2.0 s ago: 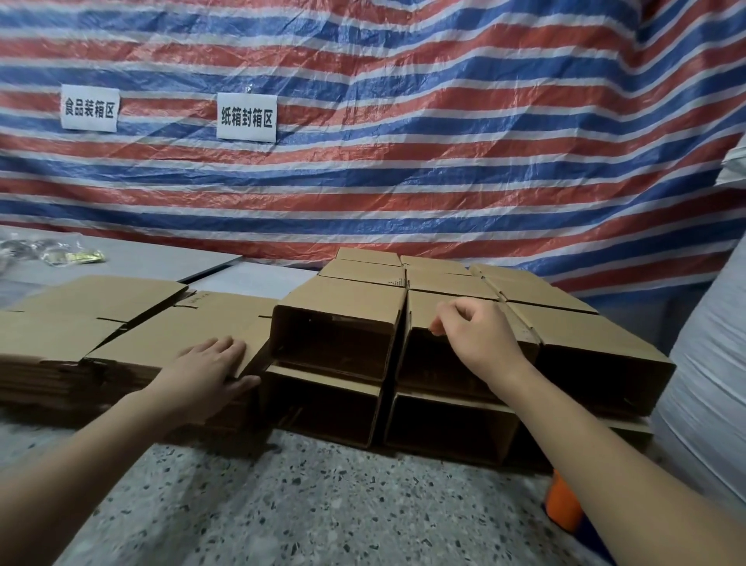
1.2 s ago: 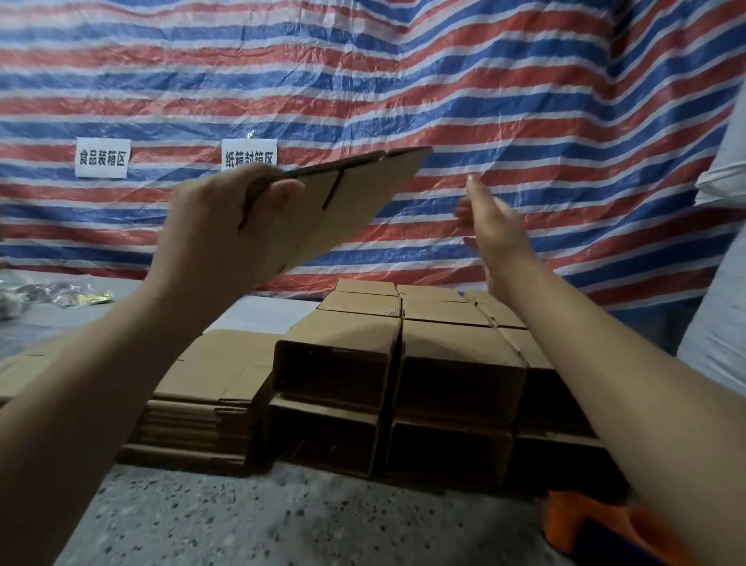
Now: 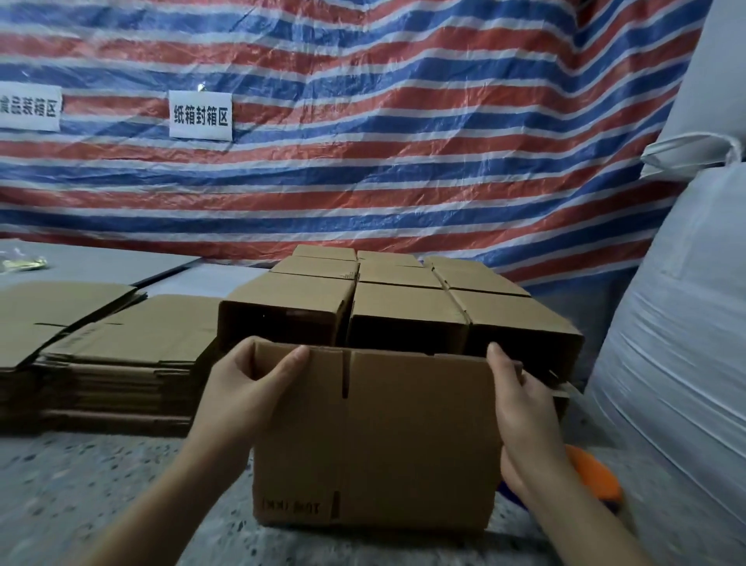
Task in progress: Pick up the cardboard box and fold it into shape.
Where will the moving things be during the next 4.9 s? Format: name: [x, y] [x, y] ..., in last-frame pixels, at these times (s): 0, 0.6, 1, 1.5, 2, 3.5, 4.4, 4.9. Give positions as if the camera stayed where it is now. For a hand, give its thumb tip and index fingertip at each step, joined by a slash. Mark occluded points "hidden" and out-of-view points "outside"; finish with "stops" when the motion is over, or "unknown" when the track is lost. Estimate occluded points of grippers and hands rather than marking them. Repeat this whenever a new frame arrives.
brown cardboard box: [375, 438] [389, 442] [394, 451] [398, 456] [397, 452] [398, 456] [401, 454] [396, 458]
left hand: [304, 353]/[297, 359] [309, 341]/[294, 345] [311, 339]/[308, 342] [320, 371]/[309, 334] [329, 339]/[356, 341] [327, 392]/[337, 382] [329, 391]/[345, 388] [300, 393]/[350, 389]
right hand: [493, 344]/[470, 386] [502, 345]/[453, 368] [487, 358]/[453, 389] [509, 364]/[452, 361] [503, 363]/[453, 384] [501, 379]/[460, 385] unknown

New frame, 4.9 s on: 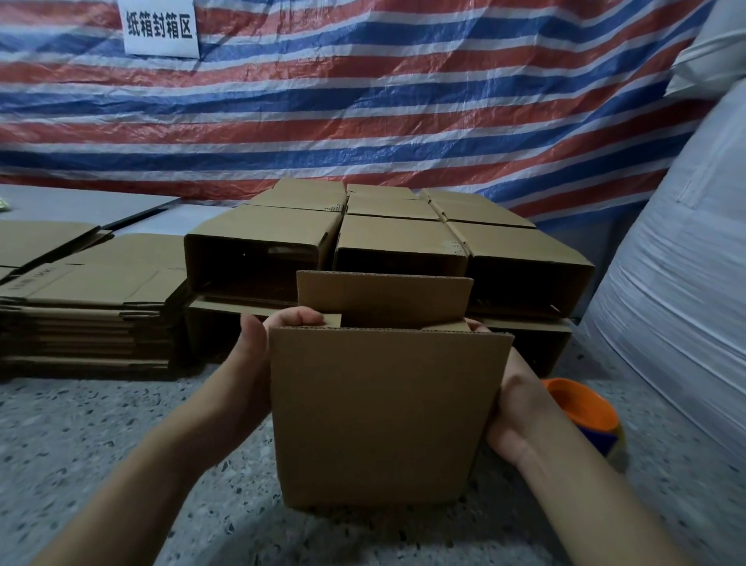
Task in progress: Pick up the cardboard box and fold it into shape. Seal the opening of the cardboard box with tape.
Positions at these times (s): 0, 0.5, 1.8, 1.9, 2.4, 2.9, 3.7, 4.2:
brown cardboard box: [385, 397] [384, 398] [393, 405] [395, 411] [392, 406] [391, 404] [385, 412] [391, 409]
orange and blue tape dispenser: [579, 417] [579, 417] [579, 417] [579, 417] [546, 403] [523, 249] [441, 272] [499, 288]
left hand: [261, 327]/[332, 325] [303, 329]/[327, 325] [370, 315]/[380, 295] [437, 353]/[435, 304] [429, 372]/[438, 307] [412, 333]/[417, 324] [349, 250]/[359, 266] [300, 281]/[307, 284]
right hand: [460, 335]/[446, 343] [481, 308]/[436, 316] [469, 329]/[450, 327] [471, 327]/[447, 325] [495, 406]/[541, 416] [523, 190]/[512, 262] [386, 211]/[409, 261] [436, 237]/[444, 259]

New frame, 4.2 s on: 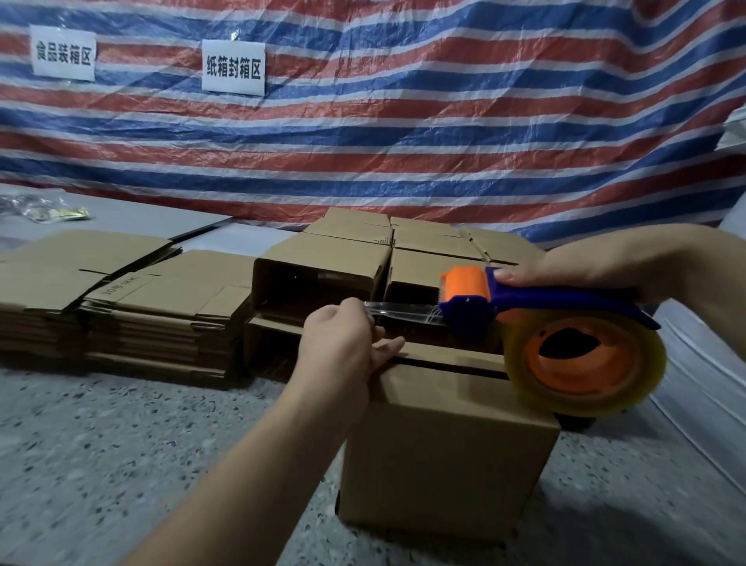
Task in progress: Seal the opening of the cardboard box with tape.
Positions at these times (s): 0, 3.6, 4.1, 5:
brown cardboard box: [443, 443] [426, 428] stops
orange and blue tape dispenser: [559, 338] [674, 410] [593, 449] [640, 470]
left hand: [363, 312]/[372, 316] [564, 438]/[534, 349] [574, 439]/[545, 357] [570, 438]/[544, 354]
right hand: [495, 283]/[499, 302] [576, 396]/[610, 400] [535, 450]/[594, 464] [518, 401]/[490, 415]

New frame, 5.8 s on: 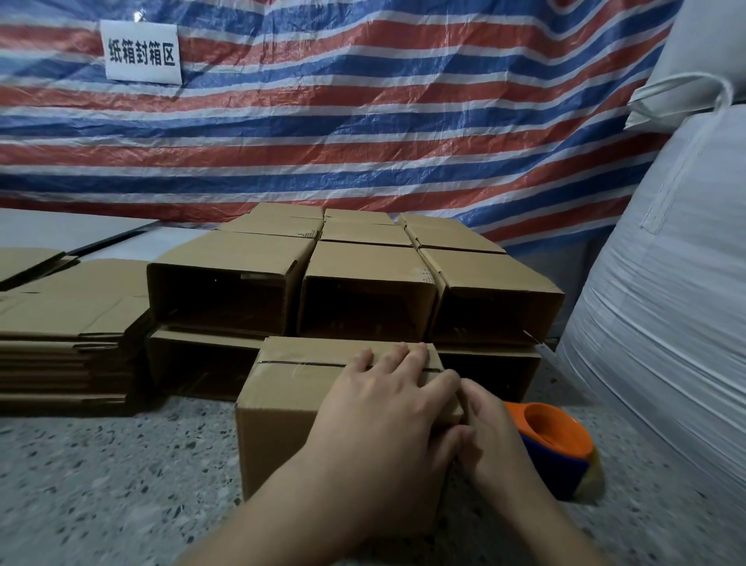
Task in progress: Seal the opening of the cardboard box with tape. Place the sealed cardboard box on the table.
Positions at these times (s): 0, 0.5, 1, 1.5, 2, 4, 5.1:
brown cardboard box: [344, 432] [344, 431] [346, 431] [350, 438] [339, 439] [298, 150] [276, 186]
left hand: [471, 421]/[460, 358] [475, 422]/[463, 358] [477, 421]/[461, 320] [224, 323]/[246, 310] [236, 349]/[264, 321] [269, 114]/[271, 132] [220, 133]/[214, 155]
right hand: [433, 396]/[422, 405] [430, 399]/[413, 393] [435, 398]/[421, 395] [495, 369]/[445, 355] [464, 354]/[405, 402] [339, 139]/[328, 147] [373, 107]/[372, 134]

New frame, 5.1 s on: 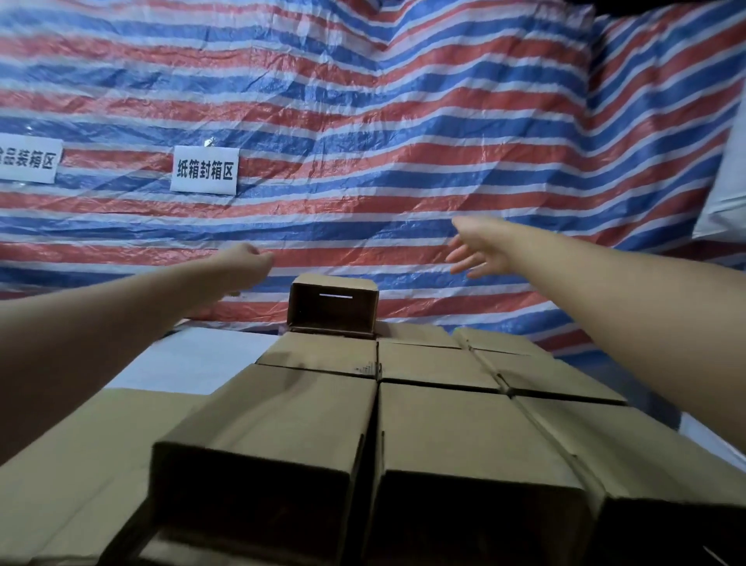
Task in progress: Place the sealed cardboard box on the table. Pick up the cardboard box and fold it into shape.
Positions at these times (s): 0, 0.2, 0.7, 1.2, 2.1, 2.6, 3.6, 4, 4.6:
brown cardboard box: [82, 461] [82, 461] [82, 461] [57, 456] [74, 384] [325, 222] outside outside outside
left hand: [275, 251]/[265, 274] [247, 271]/[241, 303] [153, 337]/[138, 383] outside/[108, 483] outside unknown
right hand: [453, 225]/[446, 252] [516, 218]/[490, 242] [638, 246]/[612, 280] [477, 367]/[458, 416] [430, 380]/[418, 442] [637, 103]/[560, 161] outside outside outside

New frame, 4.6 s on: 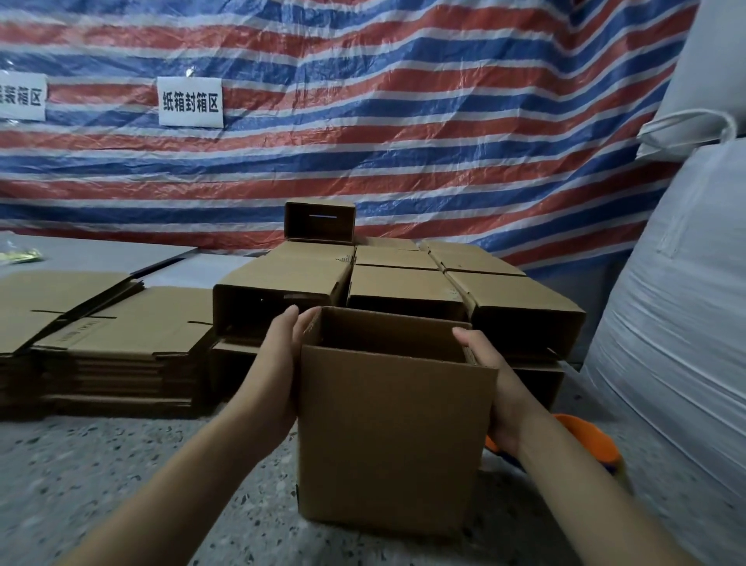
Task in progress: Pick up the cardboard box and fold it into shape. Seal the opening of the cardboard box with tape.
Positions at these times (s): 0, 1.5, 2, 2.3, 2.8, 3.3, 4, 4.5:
brown cardboard box: [394, 422] [401, 422] [401, 424] [401, 424] [395, 425] [396, 429] [400, 435] [404, 440]
orange and blue tape dispenser: [577, 449] [577, 449] [577, 449] [577, 449] [577, 449] [577, 449] [577, 449] [543, 442]
left hand: [299, 307]/[347, 312] [335, 354]/[329, 331] [324, 342]/[352, 357] [364, 355]/[358, 345] [338, 364]/[324, 317] [338, 362]/[333, 315] [440, 402]/[436, 346] [441, 405]/[441, 350]
right hand: [454, 324]/[420, 347] [486, 355]/[449, 354] [458, 369]/[450, 351] [454, 365]/[445, 350] [461, 366]/[443, 342] [459, 359]/[446, 353] [463, 351]/[448, 355] [506, 436]/[550, 458]

